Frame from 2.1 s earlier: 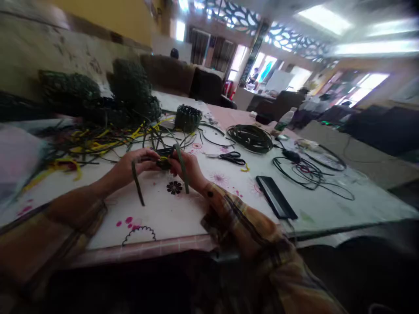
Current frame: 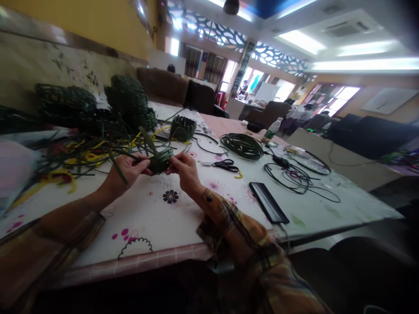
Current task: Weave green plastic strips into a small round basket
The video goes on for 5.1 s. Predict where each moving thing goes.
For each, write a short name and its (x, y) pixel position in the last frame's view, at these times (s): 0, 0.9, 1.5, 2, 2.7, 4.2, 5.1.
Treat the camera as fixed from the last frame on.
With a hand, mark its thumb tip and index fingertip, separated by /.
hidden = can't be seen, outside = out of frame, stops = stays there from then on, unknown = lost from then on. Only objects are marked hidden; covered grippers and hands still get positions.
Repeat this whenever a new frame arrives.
partly woven green basket with loose strip ends: (160, 161) (154, 161) (134, 154) (96, 131) (90, 128) (75, 126) (77, 128)
left hand: (151, 161)/(151, 161) (145, 161)/(143, 159) (122, 168)/(125, 168) (86, 146)/(88, 145) (93, 149)/(96, 148) (62, 142)/(63, 142) (68, 142)/(70, 143)
right hand: (170, 157)/(174, 161) (167, 162)/(167, 161) (172, 166)/(174, 167) (159, 149)/(157, 151) (134, 159)/(133, 162) (131, 135)/(132, 136) (151, 122)/(152, 122)

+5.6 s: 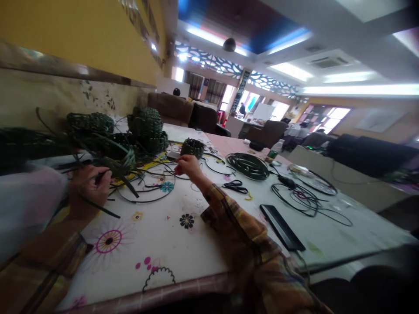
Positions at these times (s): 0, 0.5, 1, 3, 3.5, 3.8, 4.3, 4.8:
partly woven green basket with loose strip ends: (122, 160) (166, 168) (187, 179) (189, 184) (189, 183) (189, 185) (191, 186) (183, 182)
short thin yellow tie: (175, 164) (205, 167) (184, 189) hidden hidden hidden hidden hidden
left hand: (111, 172)/(112, 173) (157, 173)/(155, 172) (180, 182)/(176, 182) (187, 194)/(186, 197) (186, 193)/(187, 194) (187, 195)/(188, 194) (187, 196)/(187, 190) (179, 187)/(178, 185)
right hand: (178, 161)/(174, 162) (200, 175)/(199, 180) (185, 189)/(189, 197) (186, 196)/(189, 200) (186, 197)/(188, 201) unknown

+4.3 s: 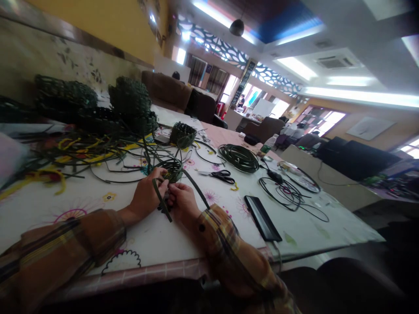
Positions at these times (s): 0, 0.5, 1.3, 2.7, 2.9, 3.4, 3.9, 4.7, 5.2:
partly woven green basket with loose strip ends: (172, 170) (164, 165) (171, 169) (164, 168) stops
left hand: (167, 180)/(168, 174) (158, 170)/(159, 168) (165, 176)/(165, 176) (161, 177)/(165, 178) (162, 177)/(162, 181) (163, 178)/(165, 182) (164, 189)/(172, 188) (163, 186)/(167, 186) (164, 186)/(167, 185)
right hand: (167, 183)/(172, 188) (164, 186)/(167, 188) (166, 182)/(168, 185) (172, 183)/(172, 190) (172, 180)/(173, 185) (174, 179)/(174, 184) (176, 181)/(177, 185) (170, 186)/(171, 188) (168, 186)/(169, 192)

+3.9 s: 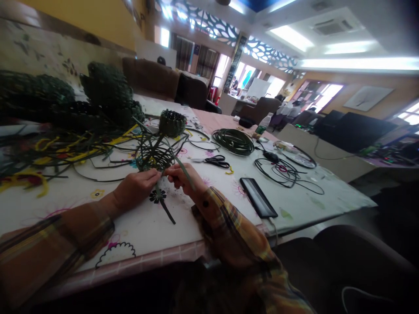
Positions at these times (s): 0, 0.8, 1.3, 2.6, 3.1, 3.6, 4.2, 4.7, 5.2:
left hand: (154, 180)/(163, 179) (152, 177)/(158, 177) (154, 178)/(157, 176) (152, 168)/(152, 169) (154, 172)/(156, 172) (153, 173)/(151, 179) (153, 173)/(154, 174) stops
right hand: (165, 170)/(167, 175) (160, 177)/(161, 178) (157, 177)/(159, 183) (153, 171)/(158, 171) (153, 170)/(153, 180) (161, 172)/(164, 176) (157, 178)/(157, 183) (158, 172)/(157, 180) (161, 179)/(160, 182)

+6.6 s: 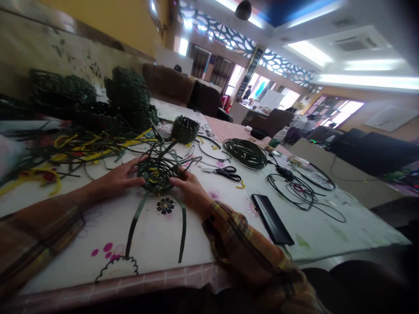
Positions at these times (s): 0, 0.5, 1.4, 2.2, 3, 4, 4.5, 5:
partly woven green basket with loose strip ends: (158, 172) (155, 171) (154, 174) (153, 174) (149, 181) stops
left hand: (146, 179)/(147, 156) (145, 171)/(148, 157) (141, 179)/(146, 164) (144, 177)/(146, 168) (146, 180)/(152, 169) (144, 174)/(148, 166) (139, 173)/(147, 167) (140, 171)/(144, 164)
right hand: (169, 180)/(168, 167) (169, 177)/(167, 165) (164, 180)/(164, 170) (162, 186)/(164, 172) (154, 196)/(157, 183) unknown

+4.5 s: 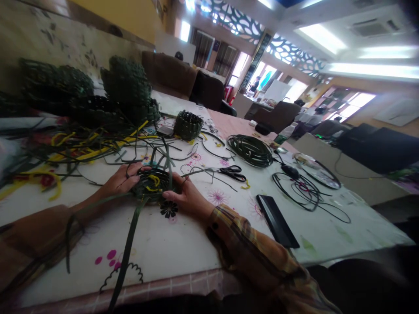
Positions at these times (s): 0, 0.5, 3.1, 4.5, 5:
partly woven green basket with loose strip ends: (152, 183) (153, 183) (161, 259) (164, 170) (163, 169)
left hand: (140, 175)/(149, 168) (142, 173)/(146, 165) (96, 224)/(115, 191) (180, 180)/(179, 168) (175, 188)/(176, 164)
right hand: (160, 193)/(161, 175) (162, 194)/(164, 170) (240, 268)/(218, 269) (211, 182)/(208, 184) (218, 181)/(215, 182)

